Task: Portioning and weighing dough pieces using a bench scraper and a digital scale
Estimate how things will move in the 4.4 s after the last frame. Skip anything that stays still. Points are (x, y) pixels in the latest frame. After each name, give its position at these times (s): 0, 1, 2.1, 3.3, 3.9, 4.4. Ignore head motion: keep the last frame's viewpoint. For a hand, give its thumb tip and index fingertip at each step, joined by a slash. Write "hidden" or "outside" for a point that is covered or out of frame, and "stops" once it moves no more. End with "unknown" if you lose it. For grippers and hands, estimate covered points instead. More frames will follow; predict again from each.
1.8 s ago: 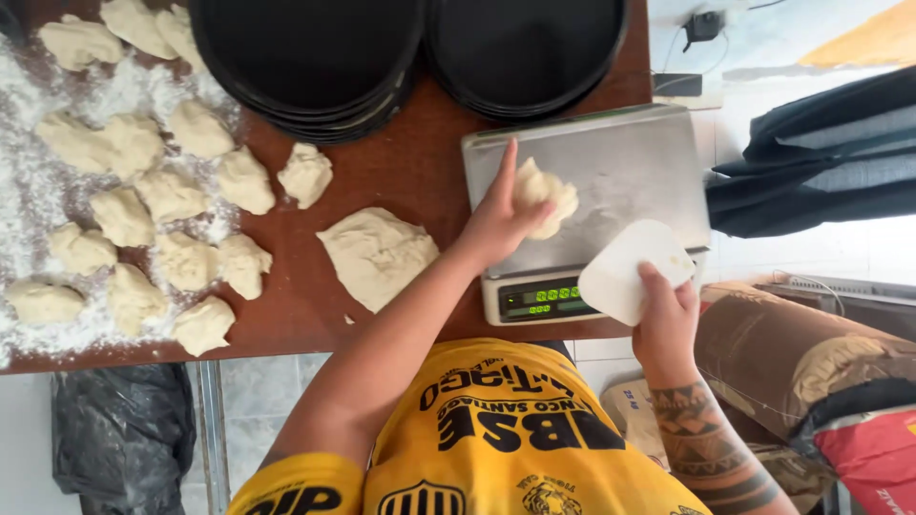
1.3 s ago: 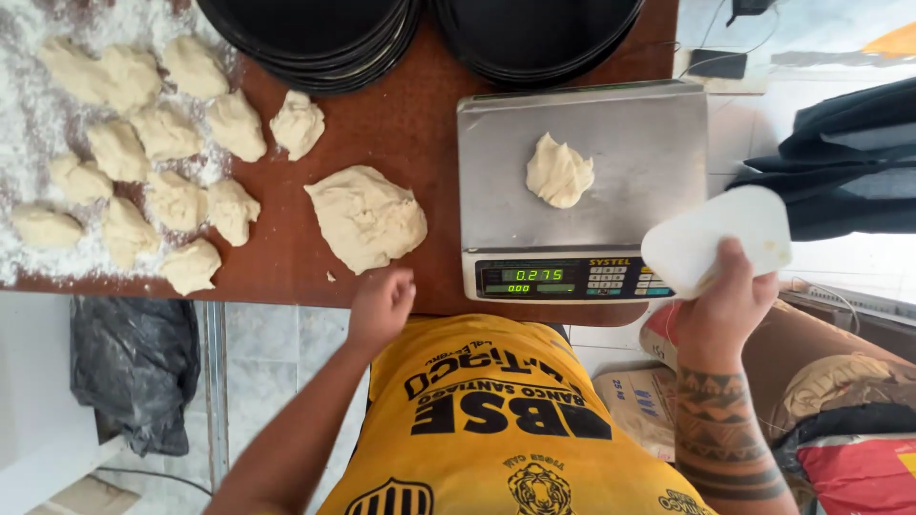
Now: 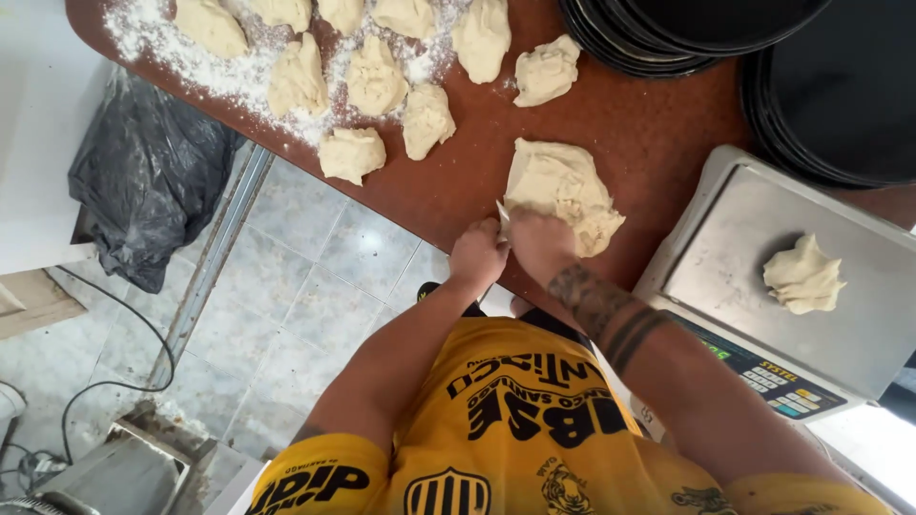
white plastic bench scraper: (504, 219) (797, 446) (627, 331) (604, 286) outside outside
small dough scrap: hidden hidden hidden (490, 216) (787, 252) hidden
left hand: (507, 245)/(496, 235) (824, 316)/(845, 295) (548, 242)/(573, 195) (493, 211)/(499, 216) (788, 259)/(806, 246) (682, 209)/(686, 199)
right hand: (518, 228)/(520, 228) (799, 445)/(786, 461) (628, 340)/(629, 345) (600, 297)/(609, 307) outside outside

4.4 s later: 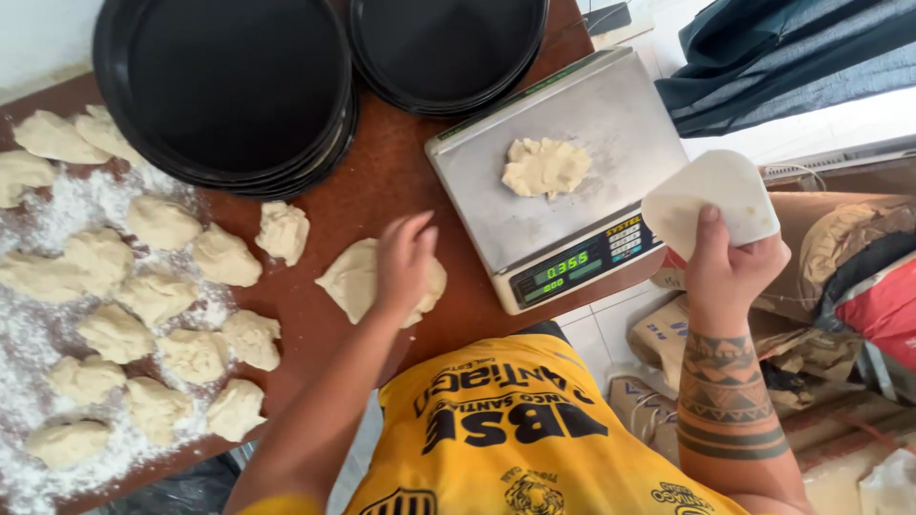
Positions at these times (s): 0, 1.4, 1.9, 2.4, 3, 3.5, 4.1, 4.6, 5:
white plastic bench scraper: (708, 205) (696, 215) (602, 264) (513, 310) (400, 322) (351, 292) (383, 310) (378, 321) (585, 221)
rounded dough portion: (545, 167) (451, 181) (288, 388) outside hidden hidden hidden hidden outside
knobbly dough portion: hidden hidden hidden hidden hidden hidden (376, 321) (350, 335) (469, 228)
left hand: (428, 234)/(429, 219) (457, 180)/(440, 163) (284, 396)/(271, 390) (22, 343)/outside (393, 311)/(362, 274) (376, 316)/(352, 300) (370, 350)/(337, 340) (361, 370)/(318, 325) (503, 249)/(448, 204)
right hand: (712, 206)/(718, 211) (697, 219)/(706, 201) unknown

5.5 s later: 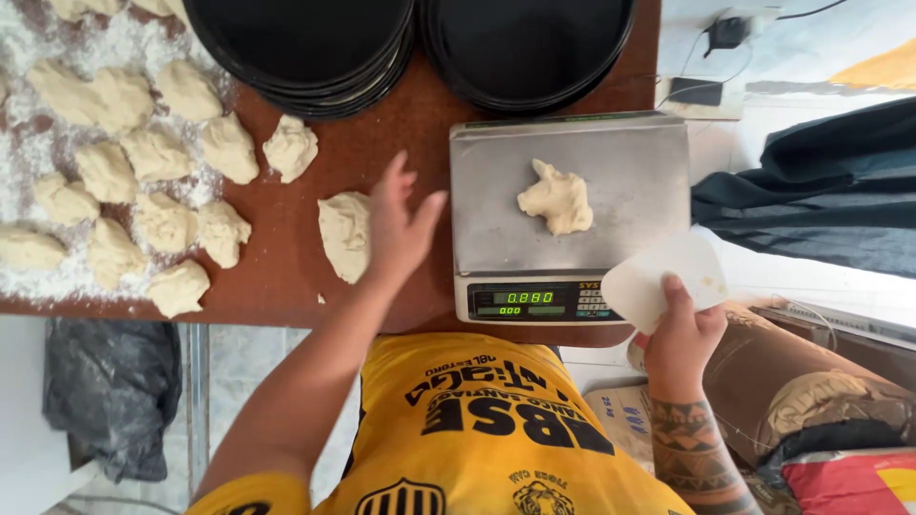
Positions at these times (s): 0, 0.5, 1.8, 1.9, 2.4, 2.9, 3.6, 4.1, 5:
white plastic bench scraper: (664, 280) (650, 207) (329, 274) (324, 267) (555, 274) (607, 293) (647, 285) (661, 251) (651, 247)
small dough scrap: hidden hidden hidden (326, 296) (405, 220) (503, 207) hidden hidden hidden
left hand: (446, 193)/(406, 149) (408, 327)/(406, 315) (361, 296)/(352, 288) (319, 305)/(306, 296) (434, 230)/(422, 210) (508, 188)/(510, 205) (487, 158)/(500, 127) (439, 230)/(448, 220) (526, 217)/(521, 183)
right hand: (673, 275)/(683, 274) (657, 208)/(665, 190) (337, 279)/(348, 278) (327, 268)/(343, 263) (550, 278)/(563, 286) (607, 295)/(621, 314) (643, 288)/(652, 298) (658, 250)/(671, 273) (655, 248)/(661, 259)

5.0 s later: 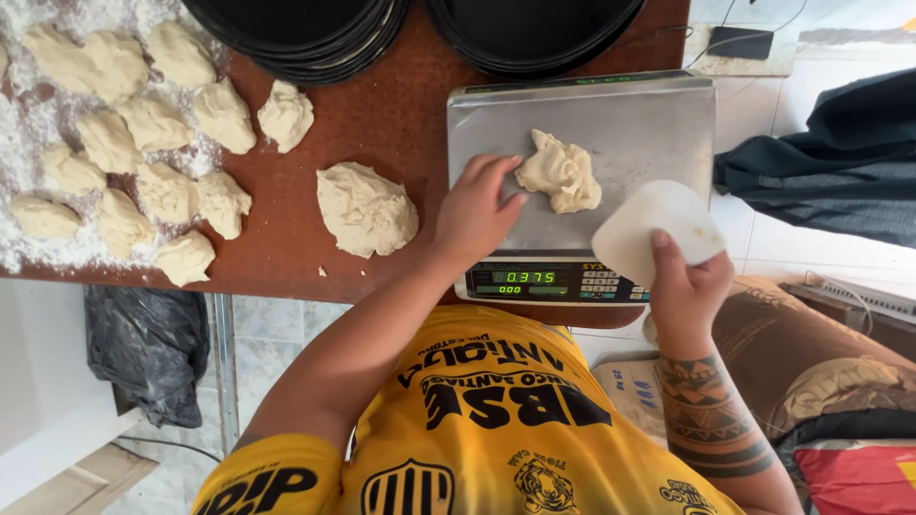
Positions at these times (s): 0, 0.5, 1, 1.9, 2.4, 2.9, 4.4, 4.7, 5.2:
white plastic bench scraper: (658, 233) (512, 171) (620, 224) (679, 225) (640, 233) (603, 208) (661, 300) (622, 300) (439, 278)
knobbly dough portion: (560, 173) (560, 173) (560, 173) (560, 173) (560, 173) (560, 173) (587, 140) (388, 126) (266, 235)
left hand: (524, 197)/(519, 161) (509, 190)/(506, 182) (356, 211)/(351, 197) (419, 189)/(416, 173) (509, 195)/(507, 157) (421, 203)/(417, 191) (601, 168)/(593, 128) (369, 112)/(368, 90) (289, 219)/(264, 191)
right hand: (662, 234)/(669, 246) (518, 188)/(537, 191) (622, 223)/(635, 210) (681, 225)/(694, 219) (637, 236)/(650, 249) (595, 214)/(616, 220) (665, 303)/(676, 305) (626, 303)/(640, 306) (435, 283)/(460, 277)

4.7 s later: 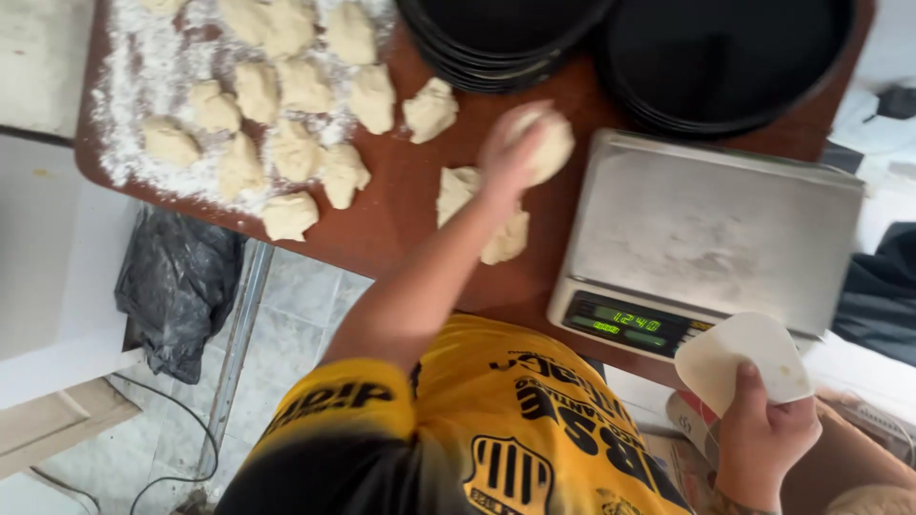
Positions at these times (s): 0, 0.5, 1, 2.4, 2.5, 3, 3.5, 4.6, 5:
white plastic bench scraper: (741, 363) (565, 295) (547, 334) (464, 224) (464, 214) (477, 216) (658, 329) (631, 283) (475, 238)
large dough lump: (482, 215) (482, 215) (475, 230) (503, 213) stops
knobbly dough portion: (541, 143) (376, 213) stops
triangular dough portion: hidden hidden hidden (463, 245) (463, 238) (423, 257) (614, 233) (688, 248) (688, 248)
left hand: (545, 125)/(545, 106) (426, 203)/(410, 171) (465, 238)/(469, 200) (460, 243)/(460, 215) (458, 241)/(460, 217) (401, 272)/(400, 238) (610, 264)/(603, 182) (485, 257)/(473, 246) (477, 264)/(469, 257)
right hand: (749, 367)/(758, 374) (565, 299)/(584, 299) (545, 341)/(561, 358) (478, 233)/(490, 233) (469, 229)/(478, 231) (476, 208)/(498, 207) (672, 326)/(684, 328) (636, 284)/(654, 275) (487, 248)/(495, 243)

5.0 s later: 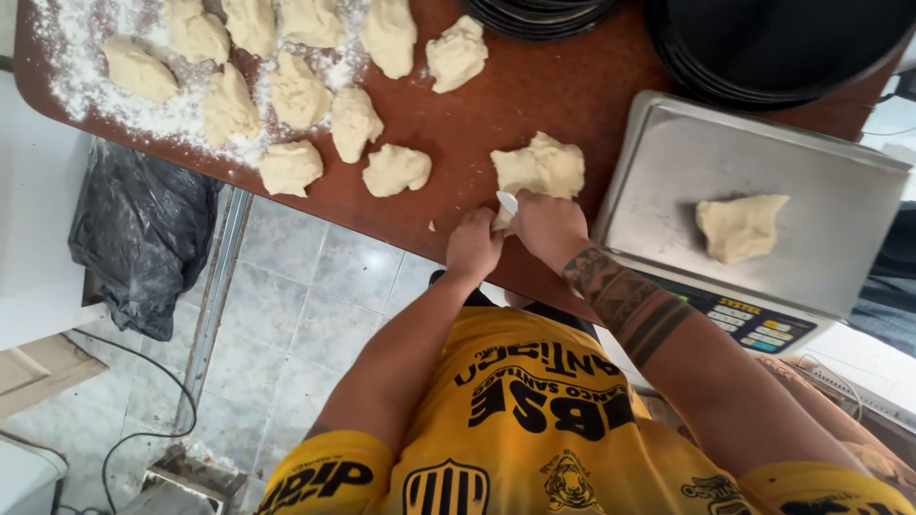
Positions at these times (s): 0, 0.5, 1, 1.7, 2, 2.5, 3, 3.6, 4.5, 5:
white plastic bench scraper: (507, 205) (521, 214) (736, 330) (863, 313) (853, 317) (818, 311) (811, 318) (822, 349) (815, 321) (813, 325)
small dough piece: (501, 220) (443, 224) (693, 206) stops
left hand: (501, 231)/(492, 223) (434, 210)/(433, 207) (668, 165)/(652, 147) (599, 213)/(587, 202) (575, 227)/(566, 221) (553, 188)/(539, 162) (669, 221)/(672, 201) (800, 231)/(807, 197) (531, 195)/(537, 173) (571, 184)/(574, 181)
right hand: (519, 215)/(527, 210) (523, 201)/(542, 209) (747, 328)/(753, 334) (879, 311)/(891, 324) (869, 315)/(878, 326) (833, 312)/(833, 304) (817, 314)/(824, 333) (826, 345)/(833, 367) (821, 320)/(824, 336) (820, 324)/(823, 340)

